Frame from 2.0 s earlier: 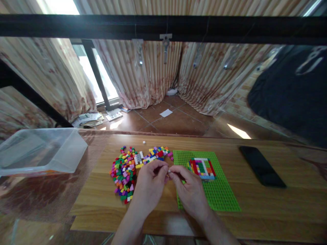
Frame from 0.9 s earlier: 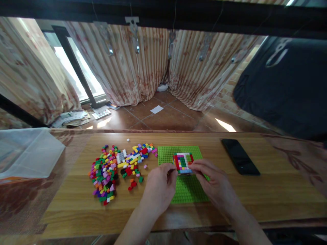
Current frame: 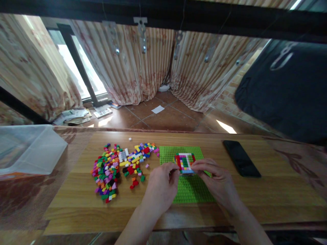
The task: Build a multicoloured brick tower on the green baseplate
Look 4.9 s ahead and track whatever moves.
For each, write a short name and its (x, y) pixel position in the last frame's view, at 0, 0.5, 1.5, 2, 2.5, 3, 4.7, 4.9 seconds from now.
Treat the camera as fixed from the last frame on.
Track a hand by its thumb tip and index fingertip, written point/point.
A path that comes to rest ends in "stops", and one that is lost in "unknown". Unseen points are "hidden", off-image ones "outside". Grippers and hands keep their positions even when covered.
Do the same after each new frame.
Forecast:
red brick: (131, 170) (131, 170) (131, 170) (131, 170) (131, 170) (131, 170) (184, 146) (194, 147)
left hand: (176, 172)/(183, 174) (176, 172)/(183, 173) (173, 167)/(178, 169) (169, 172)/(176, 168) (164, 174)/(173, 163) (189, 182)/(203, 178) (165, 168)/(171, 162) (171, 169)/(166, 157)
right hand: (195, 169)/(191, 171) (200, 162)/(198, 158) (207, 157)/(204, 154) (183, 170)/(181, 164) (175, 172)/(176, 165) (146, 170)/(145, 167) (183, 150)/(180, 144) (192, 149)/(192, 146)

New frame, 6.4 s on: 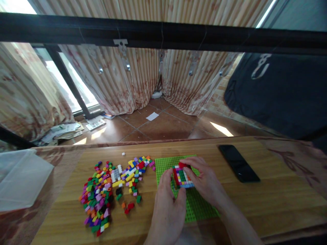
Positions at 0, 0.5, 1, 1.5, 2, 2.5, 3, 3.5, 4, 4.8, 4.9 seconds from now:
left hand: (179, 188)/(172, 171) (181, 187)/(174, 170) (179, 186)/(173, 168) (183, 185)/(183, 167) (184, 187)/(183, 167) (190, 189)/(184, 167) (185, 187)/(182, 166) (185, 177)/(184, 165) (183, 164)/(187, 165) stops

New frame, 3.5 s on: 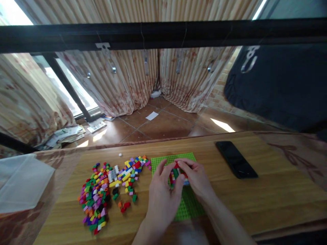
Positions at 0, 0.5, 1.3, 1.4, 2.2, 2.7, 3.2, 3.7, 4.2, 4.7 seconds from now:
left hand: (178, 176)/(178, 164) (177, 163)/(181, 164) stops

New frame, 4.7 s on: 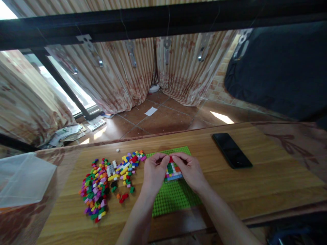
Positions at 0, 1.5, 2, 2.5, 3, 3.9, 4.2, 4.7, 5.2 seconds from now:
red brick: (171, 159) (171, 160) (171, 159) (170, 159) (184, 148) (172, 157) stops
left hand: (171, 157)/(172, 159) (171, 158)/(172, 159) (170, 157)/(173, 160) (162, 154)/(168, 157) (163, 157)/(166, 156) (161, 159)/(165, 156) (164, 159)/(167, 155) (167, 158)/(172, 158) (168, 158)/(173, 162)
right hand: (173, 157)/(168, 157) (172, 157)/(168, 157) (172, 156)/(168, 157) (171, 161)/(169, 157) (187, 148)/(183, 150) (174, 161)/(171, 156) (171, 162)/(168, 158) stops

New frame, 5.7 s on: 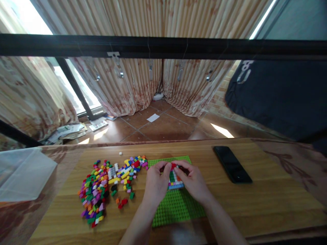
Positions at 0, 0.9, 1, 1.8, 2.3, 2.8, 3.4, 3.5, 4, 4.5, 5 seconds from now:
red brick: (174, 166) (174, 166) (174, 166) (167, 170) stops
left hand: (171, 164)/(174, 168) (171, 165)/(175, 167) (171, 165)/(175, 167) (162, 170)/(167, 166) (161, 171)/(167, 166) (160, 180)/(170, 176) (162, 181)/(170, 178) (162, 180)/(170, 177) (162, 180)/(170, 179) (158, 178)/(163, 169) (164, 175)/(168, 170)
right hand: (175, 168)/(170, 163) (175, 168)/(170, 164) (175, 169)/(170, 164) (168, 173)/(168, 171) (168, 175)/(165, 167) (168, 174)/(166, 169) (167, 175)/(167, 169) (168, 175)/(167, 169) (167, 175)/(168, 168) (175, 169)/(173, 159) (173, 170)/(170, 167)

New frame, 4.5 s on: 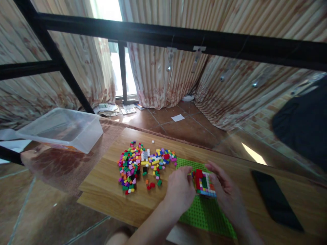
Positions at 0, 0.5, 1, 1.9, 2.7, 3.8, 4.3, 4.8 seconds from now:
small green brick: (159, 182) (159, 182) (159, 182) (160, 182) (218, 169) (207, 171) hidden hidden
left hand: (189, 176)/(194, 170) (197, 175)/(200, 172) (194, 169)/(194, 163) (159, 151)/(159, 149) (192, 173)/(192, 171) (200, 180)/(203, 169) stops
right hand: (210, 174)/(208, 163) (206, 174)/(201, 170) (220, 175)/(215, 170) (161, 185)/(159, 184) (221, 172)/(217, 166) (209, 171)/(201, 163) (208, 171)/(200, 162) (214, 172)/(208, 161)

